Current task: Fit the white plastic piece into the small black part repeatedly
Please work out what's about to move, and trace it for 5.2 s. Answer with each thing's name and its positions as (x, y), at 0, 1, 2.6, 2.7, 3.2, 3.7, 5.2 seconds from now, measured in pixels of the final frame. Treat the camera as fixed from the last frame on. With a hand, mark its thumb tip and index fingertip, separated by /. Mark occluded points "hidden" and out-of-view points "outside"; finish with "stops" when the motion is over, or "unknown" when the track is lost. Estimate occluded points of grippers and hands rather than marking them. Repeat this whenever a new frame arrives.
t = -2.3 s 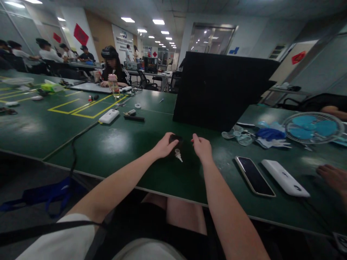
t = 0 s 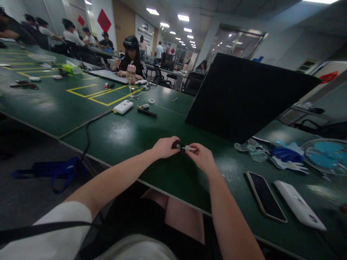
small black plastic housing: (177, 145) (180, 152) hidden (139, 130) (199, 150) (170, 135) (173, 140)
white plastic piece with stem: (189, 148) (191, 157) hidden hidden hidden (183, 149) (191, 146)
small white plastic ring: (179, 146) (183, 154) (119, 146) (119, 146) (119, 146) (119, 146) (174, 140)
left hand: (179, 150)/(180, 141) (183, 159)/(185, 149) unknown
right hand: (187, 151)/(188, 147) (208, 138)/(201, 145) (199, 141)/(195, 150) (200, 141)/(196, 150) (226, 139)/(212, 147) (180, 163)/(182, 162) (188, 147)/(189, 143)

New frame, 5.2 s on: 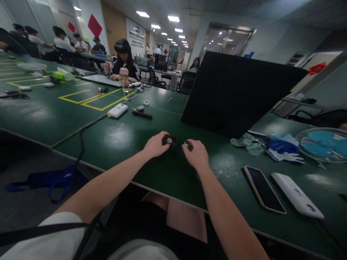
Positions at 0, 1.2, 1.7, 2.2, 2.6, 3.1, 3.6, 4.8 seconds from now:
small black plastic housing: (169, 140) (169, 145) (170, 145) (171, 146) (170, 146) (165, 143) (125, 126) (194, 146)
white plastic piece with stem: (187, 144) (176, 147) (180, 146) (177, 148) (179, 147) (173, 143) hidden (190, 160)
small white plastic ring: (170, 140) hidden (172, 147) (172, 148) (174, 148) (167, 144) hidden hidden
left hand: (169, 145)/(170, 135) (172, 151)/(172, 142) (172, 150)/(172, 142) (172, 152)/(173, 144) (173, 153)/(173, 144) (167, 148)/(165, 140) (122, 135)/(129, 131) (194, 148)/(192, 140)
right hand: (184, 146)/(185, 141) (181, 149)/(174, 146) (182, 146)/(181, 145) (178, 146)/(177, 147) (194, 139)/(188, 148) (206, 137)/(197, 148) (201, 138)/(194, 148) (218, 135)/(204, 143)

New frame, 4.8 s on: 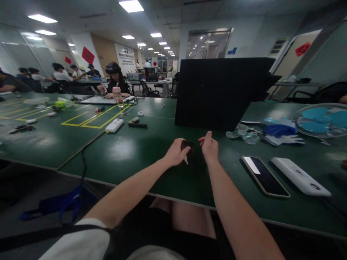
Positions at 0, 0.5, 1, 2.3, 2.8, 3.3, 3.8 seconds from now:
small black plastic housing: (187, 145) (161, 141) (166, 149) (166, 150) (166, 150) (171, 156) (147, 145)
white plastic piece with stem: (186, 160) hidden hidden (172, 150) (171, 151) (178, 159) (153, 145)
small white plastic ring: hidden hidden hidden (167, 151) (169, 154) (173, 159) (148, 145)
left hand: (187, 147)/(184, 141) (162, 144)/(160, 137) (168, 155)/(169, 146) (168, 154)/(169, 146) (170, 155)/(169, 146) (174, 165)/(176, 154) (149, 149)/(150, 141)
right hand: (205, 131)/(196, 141) (174, 158)/(174, 156) (171, 150)/(168, 150) (177, 150)/(176, 150) (175, 151)/(174, 151) (193, 136)/(191, 146) (186, 143)/(188, 149)

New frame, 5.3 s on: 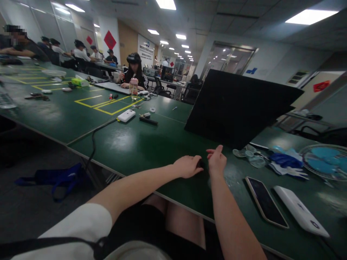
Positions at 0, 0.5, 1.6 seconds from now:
small black plastic housing: (200, 164) (169, 140) (176, 154)
small white plastic ring: hidden (179, 167) (179, 155)
left hand: (200, 170)/(198, 161) (171, 140)/(169, 136) (177, 159)/(179, 151)
right hand: (221, 146)/(206, 151) (184, 160)/(187, 157) (183, 152)/(182, 151)

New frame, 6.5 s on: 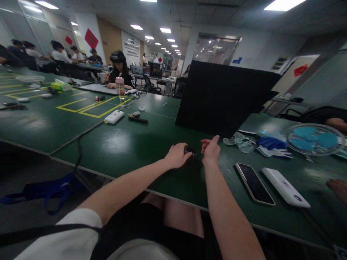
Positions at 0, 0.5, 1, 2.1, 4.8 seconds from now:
small black plastic housing: (190, 150) (156, 134) (163, 145) (164, 148) (146, 140)
white plastic piece with stem: hidden (173, 158) hidden hidden (153, 143)
small white plastic ring: hidden (169, 160) (174, 152) hidden (147, 142)
left hand: (191, 152)/(188, 146) (157, 136)/(154, 130) (161, 148)/(163, 139) (167, 154)/(168, 145) (148, 145)/(148, 137)
right hand: (217, 135)/(201, 141) (168, 163)/(169, 155) (173, 154)/(172, 151) (169, 148)/(168, 146) unknown

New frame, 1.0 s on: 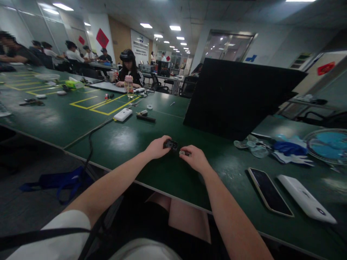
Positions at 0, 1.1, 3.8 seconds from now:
small black plastic housing: (171, 145) (172, 149) (154, 139)
small white plastic ring: (182, 152) hidden (155, 141)
left hand: (169, 148)/(171, 139) (175, 155)/(176, 145) (155, 145)/(156, 137)
right hand: (181, 155)/(180, 151) (177, 148)/(177, 146) unknown

